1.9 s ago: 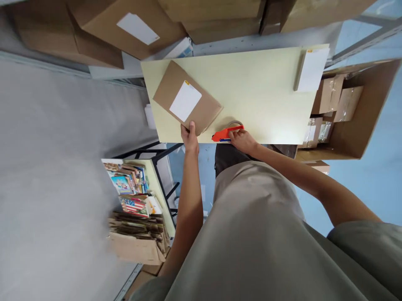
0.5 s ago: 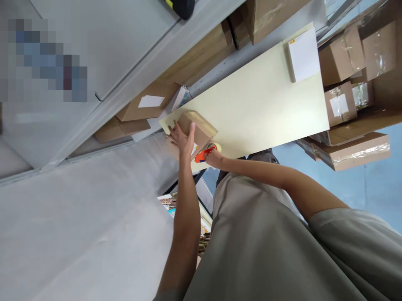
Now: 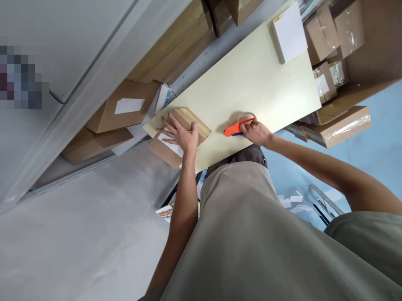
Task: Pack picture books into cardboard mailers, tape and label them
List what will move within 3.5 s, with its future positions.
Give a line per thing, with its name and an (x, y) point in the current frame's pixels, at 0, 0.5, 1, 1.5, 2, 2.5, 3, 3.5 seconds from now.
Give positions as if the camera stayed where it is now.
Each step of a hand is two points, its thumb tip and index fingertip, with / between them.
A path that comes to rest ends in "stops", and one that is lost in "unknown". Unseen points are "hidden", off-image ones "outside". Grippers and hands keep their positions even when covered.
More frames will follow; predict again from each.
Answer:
brown cardboard mailer box: (179, 136) (176, 147) (193, 146) (196, 164) (196, 164) (195, 136) (197, 135) (193, 138)
orange and blue tape dispenser: (239, 127) (221, 134) (228, 106) (219, 103) outside (58, 5) stops
left hand: (194, 127)/(169, 114) (208, 144)/(204, 124) (220, 148)/(220, 129) (225, 132)/(209, 115) unknown
right hand: (243, 132)/(238, 127) (225, 139)/(221, 136) (235, 115)/(234, 107) (228, 114)/(228, 100) outside (230, 114)/(222, 109) (227, 148)/(221, 146) (225, 142)/(224, 137)

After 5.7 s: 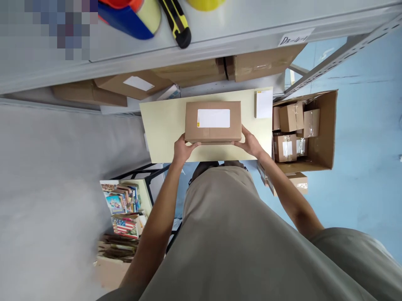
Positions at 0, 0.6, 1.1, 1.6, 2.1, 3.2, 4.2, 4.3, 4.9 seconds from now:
white adhesive label: (264, 105) (264, 105) (264, 105) (264, 105) (262, 123) (263, 144) (189, 146) (181, 143) (157, 149)
left hand: (200, 142)/(193, 137) (192, 133)/(190, 122) (209, 121)/(204, 109) (248, 123)/(251, 107) (251, 128)/(259, 117) (264, 129)/(268, 121) (146, 156)/(158, 156) (138, 155)/(153, 154) (133, 153)/(144, 154)

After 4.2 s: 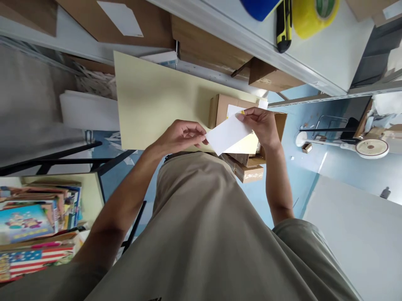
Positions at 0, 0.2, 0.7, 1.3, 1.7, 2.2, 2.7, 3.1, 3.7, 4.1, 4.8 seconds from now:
white adhesive label: (229, 134) (217, 130) (183, 130) (201, 120) (211, 124) (219, 125) (230, 130) (240, 138) (244, 131) (239, 134) (230, 113)
left hand: (210, 138)/(206, 140) (201, 135)/(198, 136) (182, 131)/(184, 134) (69, 85)/(72, 88) unknown
right hand: (237, 114)/(238, 117) (226, 112)/(227, 109) (184, 129)/(183, 132) (211, 131)/(212, 133) (217, 136)/(218, 138) (223, 137)/(220, 136) (236, 137)/(233, 137) (249, 127)/(247, 129) (252, 142)/(249, 144) (259, 143)/(256, 145) (244, 114)/(242, 118)

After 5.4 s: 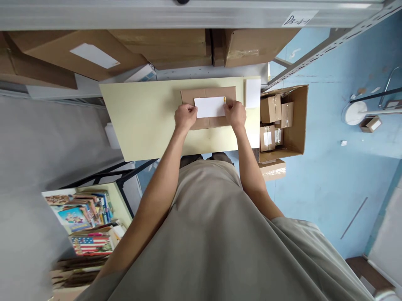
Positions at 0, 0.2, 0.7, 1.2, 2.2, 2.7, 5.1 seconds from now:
brown cardboard mailer box: (209, 107) (209, 107) (209, 107) (209, 107) (209, 107) (209, 107) (216, 130)
left hand: (195, 109)/(196, 111) (195, 108)/(197, 111) (195, 108)/(197, 112) (195, 108)/(198, 112) (195, 108)/(197, 112) (197, 116)/(194, 114) (198, 131)/(197, 123)
right hand: (226, 106)/(225, 109) (226, 105)/(225, 108) (213, 119)/(214, 110) (207, 118)/(204, 103) (204, 116)/(198, 101) (212, 123)/(203, 105) (236, 139)/(235, 137)

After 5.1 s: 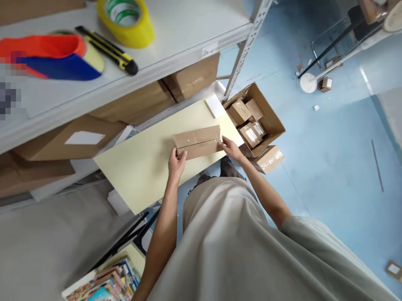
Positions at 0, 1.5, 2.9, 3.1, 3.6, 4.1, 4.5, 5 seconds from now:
brown cardboard mailer box: (198, 142) (248, 102) (228, 220) hidden hidden hidden hidden hidden
left hand: (185, 151)/(182, 146) (240, 109)/(237, 105) (151, 270)/(157, 253) (144, 298)/(151, 279) (129, 300)/outside (133, 285)/(125, 294) (131, 288)/(125, 295) (124, 300)/(123, 298)
right hand: (219, 142)/(218, 141) (247, 117)/(246, 120) (149, 258)/(156, 242) (129, 298)/(141, 274) (117, 281)/(110, 275) (119, 276)/(103, 280) (113, 281)/(107, 277) (107, 279)/(110, 272)

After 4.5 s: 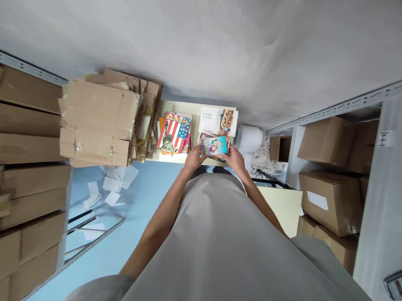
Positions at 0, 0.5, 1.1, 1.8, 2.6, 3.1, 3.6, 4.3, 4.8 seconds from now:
small blue cartoon picture book: (214, 146) (216, 147) (218, 148) (218, 148) (220, 149) (219, 147) (212, 148) (223, 189) (262, 221)
left hand: (206, 155)/(204, 145) (204, 151)/(204, 145) (169, 140)/(164, 133) (167, 141)/(167, 132) (199, 148)/(200, 143) (208, 144)/(206, 145) (203, 147)/(203, 145) (212, 187)/(215, 183) (254, 215)/(254, 207)
right hand: (223, 154)/(226, 147) (226, 151)/(227, 152) (192, 144)/(192, 142) (186, 144)/(188, 145) (228, 139)/(233, 136) (229, 147)/(230, 144) (218, 148)/(221, 150) (208, 202)/(215, 199) (254, 245)/(245, 236)

